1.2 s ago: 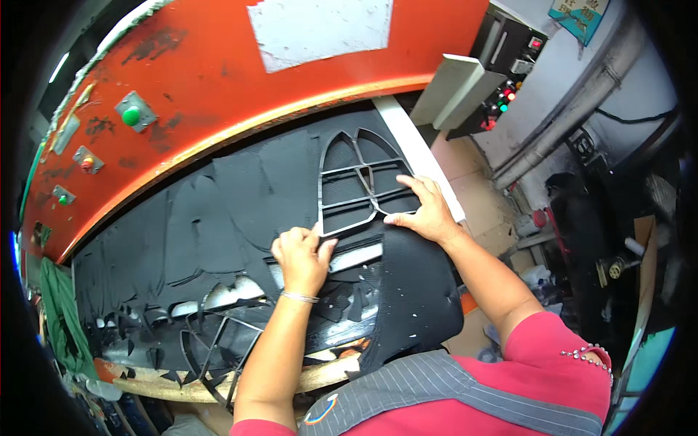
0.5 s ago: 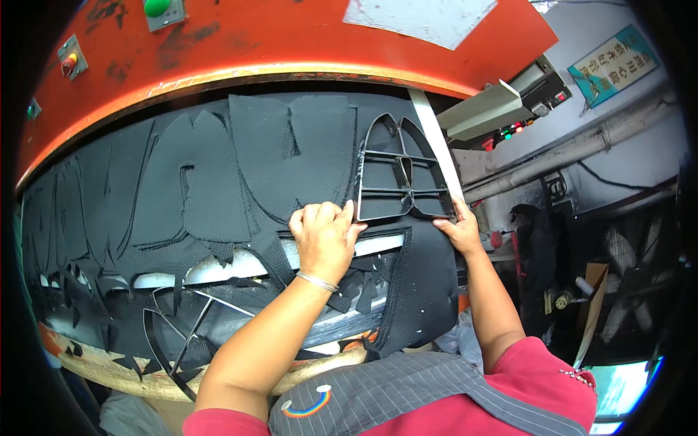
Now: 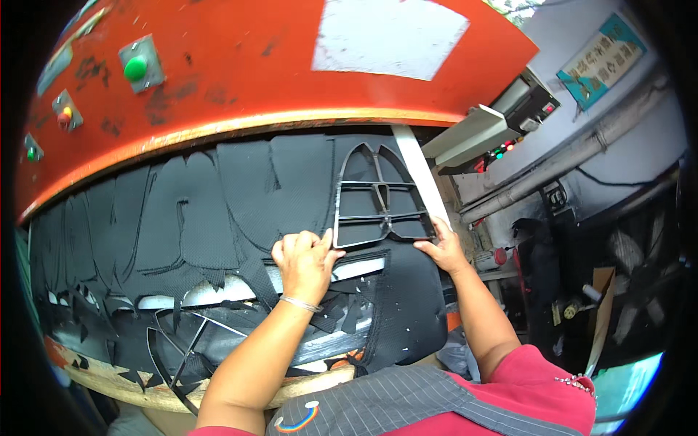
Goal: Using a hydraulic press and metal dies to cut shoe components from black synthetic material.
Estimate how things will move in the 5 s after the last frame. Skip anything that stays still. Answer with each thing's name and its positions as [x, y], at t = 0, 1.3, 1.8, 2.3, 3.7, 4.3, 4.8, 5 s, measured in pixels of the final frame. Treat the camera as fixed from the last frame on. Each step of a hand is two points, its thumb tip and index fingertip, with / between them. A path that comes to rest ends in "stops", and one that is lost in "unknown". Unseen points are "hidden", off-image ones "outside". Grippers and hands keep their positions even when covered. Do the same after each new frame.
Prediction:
double-arch metal cutting die: [381, 197] [405, 225] [405, 225] hidden hidden [403, 223] [385, 203] [399, 198]
left hand: [337, 253]/[330, 233] [264, 400]/[223, 384] [276, 400]/[212, 366] [59, 296]/[51, 283] [347, 364]/[334, 365] [337, 254]/[330, 244] [342, 254]/[333, 249] [376, 227]/[372, 221]
right hand: [413, 245]/[423, 215] [534, 124]/[541, 120] [564, 142]/[572, 134] [138, 276]/[113, 214] [376, 373]/[368, 358] [381, 250]/[377, 207] [382, 250]/[386, 214] [401, 234]/[396, 215]

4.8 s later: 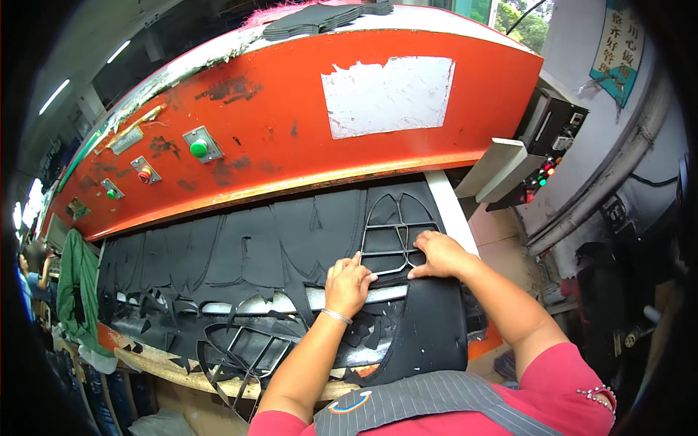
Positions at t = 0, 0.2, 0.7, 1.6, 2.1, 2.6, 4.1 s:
double-arch metal cutting die: [400, 234] [407, 229] [422, 223] [457, 222] [411, 243] [419, 230] [453, 222]
stack of black cut fabric pieces: hidden hidden [391, 229] [395, 223] [391, 259] [394, 263] [307, 425]
left hand: [375, 278]/[368, 273] [396, 255]/[392, 249] [392, 238]/[370, 225] [385, 231]/[364, 220] [383, 216]/[388, 223] [400, 237]/[390, 208] outside/[276, 421]
right hand: [412, 277]/[420, 248] [428, 264]/[428, 248] [428, 260]/[421, 250] [437, 269]/[435, 248] [414, 281]/[407, 264] [422, 266]/[416, 257] [471, 235]/[466, 228]

